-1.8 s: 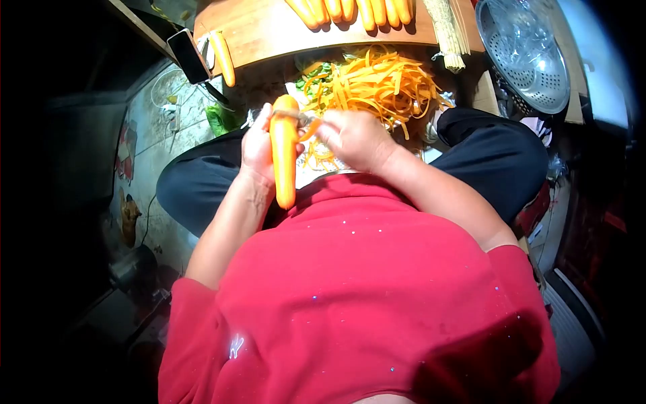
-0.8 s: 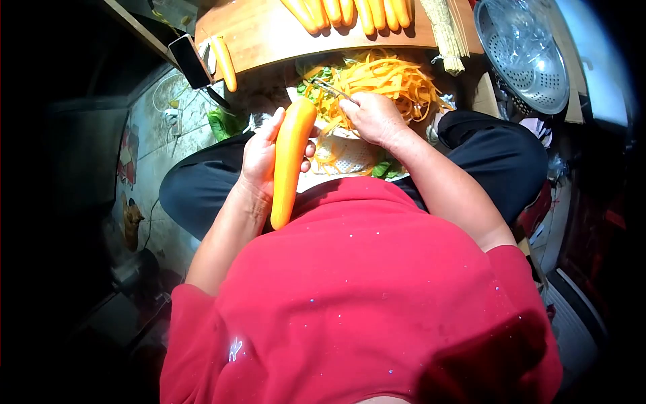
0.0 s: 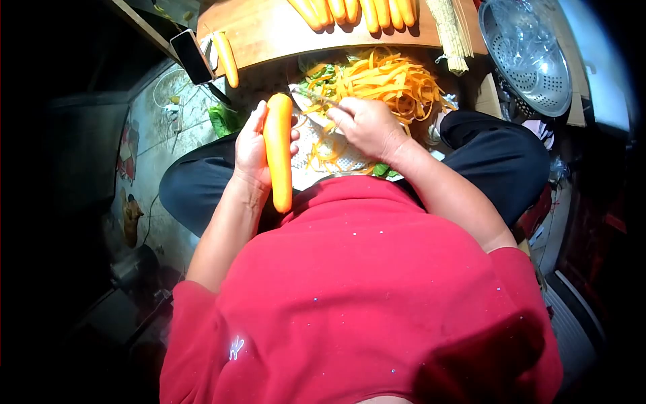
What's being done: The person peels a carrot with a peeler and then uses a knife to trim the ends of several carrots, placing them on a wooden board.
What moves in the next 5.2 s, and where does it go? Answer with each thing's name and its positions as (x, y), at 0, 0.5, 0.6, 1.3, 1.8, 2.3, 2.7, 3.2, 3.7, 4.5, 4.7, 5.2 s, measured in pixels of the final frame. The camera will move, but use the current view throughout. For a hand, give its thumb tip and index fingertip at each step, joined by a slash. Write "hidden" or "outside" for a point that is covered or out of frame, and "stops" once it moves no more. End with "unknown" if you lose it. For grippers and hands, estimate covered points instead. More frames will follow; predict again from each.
thick orange carrot: (279, 151) (287, 151) (292, 156) (287, 151) (276, 141) (293, 152) (279, 140) (282, 141) (272, 137) (290, 148) (292, 151) (291, 153)
metal vegetable peeler: (325, 101) (307, 120) (330, 107) (312, 121) (300, 156) (346, 89) (326, 98) (305, 146) (300, 154) (335, 90) (328, 99) (332, 99)
left hand: (262, 103)/(291, 107) (269, 104)/(297, 113) (280, 108)/(306, 117) (270, 105)/(299, 110) (258, 102)/(282, 109) (283, 101)/(313, 106) (264, 97)/(289, 101) (264, 98)/(289, 105) (251, 101)/(277, 103) (294, 110)/(297, 101) (310, 122)/(298, 104) (314, 123)/(304, 107)
right hand: (332, 113)/(337, 115) (323, 132)/(329, 129) (334, 111)/(340, 114) (323, 132)/(332, 132) (316, 164)/(323, 158) (348, 98)/(356, 103) (331, 112)/(341, 115) (319, 151)/(330, 147) (315, 164)/(323, 157) (339, 104)/(349, 107) (333, 111)/(342, 112) (336, 108)/(344, 110)

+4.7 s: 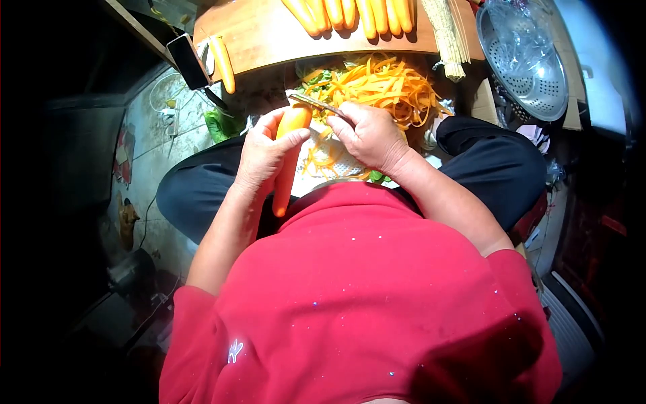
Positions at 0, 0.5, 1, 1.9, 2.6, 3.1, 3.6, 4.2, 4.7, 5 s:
thick orange carrot: (289, 159) (288, 161) (286, 150) (288, 62) (344, 2) outside stops
orange carrot with stem stub: (223, 64) (223, 64) (223, 64) (223, 64) (223, 64) (222, 58) (235, 64) (285, 100) (295, 148) (285, 159)
metal vegetable peeler: (326, 108) (329, 108) (324, 111) (345, 118) (352, 100) (333, 115) (329, 117) (306, 128) (320, 123) (338, 105)
left hand: (308, 131)/(296, 112) (312, 132)/(302, 115) (311, 135)/(293, 112) (294, 19)/(292, 19) outside (226, 49)/(208, 43) (237, 61)/(213, 49) (263, 81)/(287, 86) (273, 125)/(300, 134) (268, 138)/(297, 139)
right hand: (331, 120)/(339, 121) (333, 117)/(341, 118) (329, 119)/(339, 122) (349, 130)/(358, 129) (355, 115)/(362, 116) (341, 126)/(348, 124) (336, 128)/(345, 124) (319, 141)/(328, 141) (330, 138)/(337, 136) (339, 119)/(347, 121)

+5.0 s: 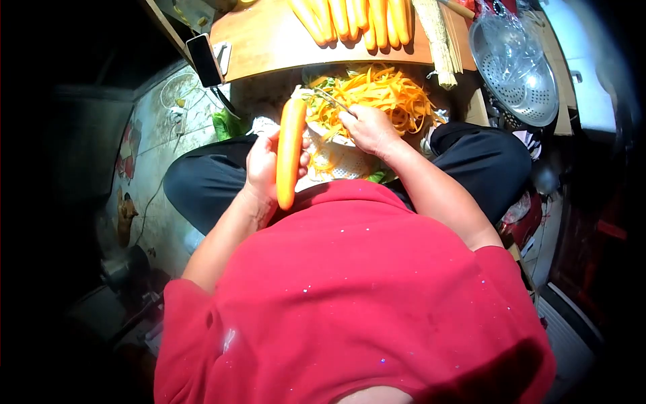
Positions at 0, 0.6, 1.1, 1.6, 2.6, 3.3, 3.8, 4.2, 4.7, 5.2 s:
orange carrot with stem stub: (289, 153) (297, 155) (286, 159) (283, 142) (293, 161) (292, 165) (283, 143) (282, 150) (297, 162) (281, 141)
metal vegetable peeler: (339, 105) (326, 109) (339, 106) (304, 147) (343, 102) (346, 101) (304, 139) (317, 114) (344, 100) (306, 143)
left hand: (276, 128)/(302, 130) (283, 121)/(307, 132) (276, 130)/(303, 136) (268, 114)/(290, 120) (281, 126)/(308, 133) (283, 126)/(308, 131) (268, 110)/(291, 118) (269, 114)/(293, 119) (291, 119)/(316, 126) (268, 107)/(289, 114)
right hand: (340, 117)/(347, 120) (332, 119)/(335, 119) (340, 116)/(350, 122) (316, 157)/(320, 150) (344, 111)/(352, 116) (345, 109)/(348, 111) (319, 150)/(322, 145) (326, 127)/(333, 129) (345, 110)/(350, 113) (317, 153)/(323, 150)

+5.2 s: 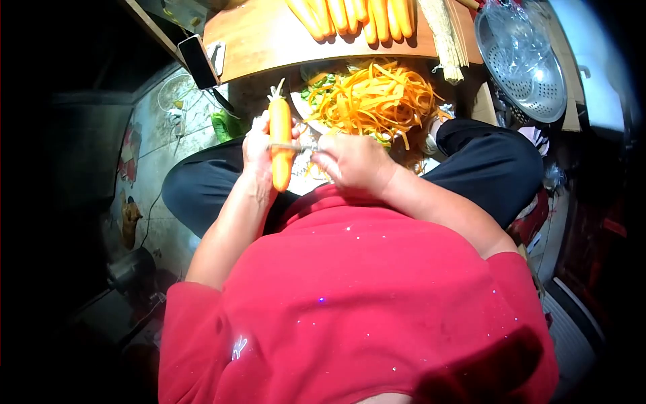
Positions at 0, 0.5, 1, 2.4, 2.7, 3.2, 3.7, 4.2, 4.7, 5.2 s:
orange carrot with stem stub: (281, 143) (290, 172) (286, 152) (286, 151) (290, 162) (295, 161) (278, 144) (290, 163) (294, 158) (286, 155)
metal vegetable peeler: (306, 148) (343, 110) (308, 140) (308, 134) (328, 107) (329, 110) (302, 168) (335, 105) (328, 108) (327, 116)
left hand: (264, 110)/(287, 116) (281, 131)/(307, 134) (268, 112)/(294, 118) (269, 109)/(294, 114) (276, 116)/(300, 118) (283, 113)/(309, 121) (262, 105)/(286, 112) (281, 114)/(306, 119) (283, 106)/(308, 113) (275, 109)/(297, 111)
right hand: (317, 159)/(323, 155) (341, 116)/(349, 122) (319, 155)/(329, 152) (320, 153)/(327, 149) (333, 119)/(340, 122) (334, 123)/(339, 122) (316, 175)/(323, 167) (340, 115)/(348, 119) (334, 120)/(339, 123) (331, 127)/(337, 127)

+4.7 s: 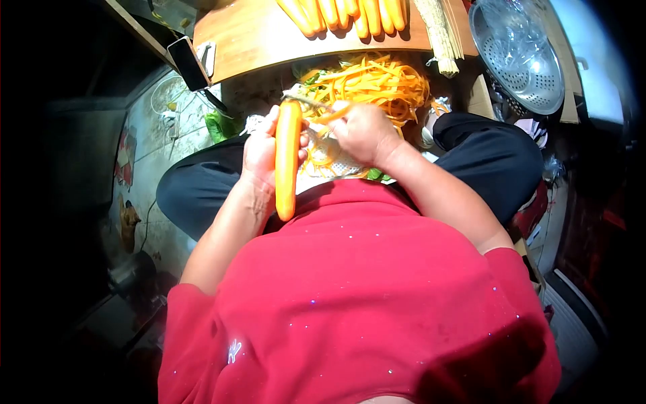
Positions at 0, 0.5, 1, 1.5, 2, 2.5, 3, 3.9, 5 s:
orange carrot with stem stub: (287, 159) (278, 156) (286, 168) (282, 171) (236, 138) (229, 57) (270, 27) (282, 13) (280, 18)
metal vegetable peeler: (319, 106) (318, 115) (346, 98) (333, 106) (334, 107) (342, 80) outside outside (320, 2)
left hand: (273, 106)/(299, 111) (266, 109)/(288, 110) (274, 117)/(303, 124) (277, 125)/(300, 121) (218, 88)/(248, 87) (207, 7)/(238, 4) outside outside outside
right hand: (326, 118)/(331, 121) (323, 126)/(329, 125) (344, 105)/(354, 111) (333, 113)/(342, 116) (335, 117)/(345, 122) (347, 83)/(346, 106) (366, 0)/(369, 17) (318, 11)/(322, 25) (316, 16)/(324, 26)

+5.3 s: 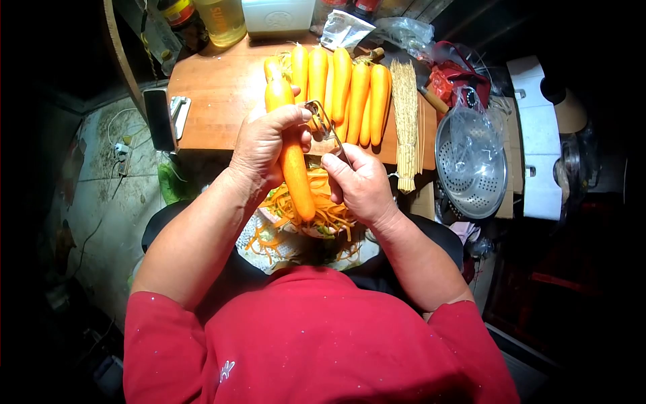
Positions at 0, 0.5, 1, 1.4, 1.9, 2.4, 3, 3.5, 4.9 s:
orange carrot with stem stub: (290, 150) (295, 153) (303, 163) (301, 159) (299, 156) (297, 157) (304, 165) stops
left hand: (308, 112)/(298, 93) (313, 114)/(304, 98) (324, 132)/(321, 116) (323, 124)/(316, 106) (316, 121)/(306, 101) (313, 122)/(304, 103) (321, 140)/(320, 120) (332, 139)/(324, 121) (333, 140)/(323, 122)
right hand: (326, 156)/(328, 168) (324, 161)/(325, 171) (329, 160)/(320, 164) (328, 162)/(322, 166) (324, 160)/(320, 166) (330, 159)/(324, 171) (337, 156)/(331, 169) (347, 161)/(336, 179) (337, 164)/(330, 164)

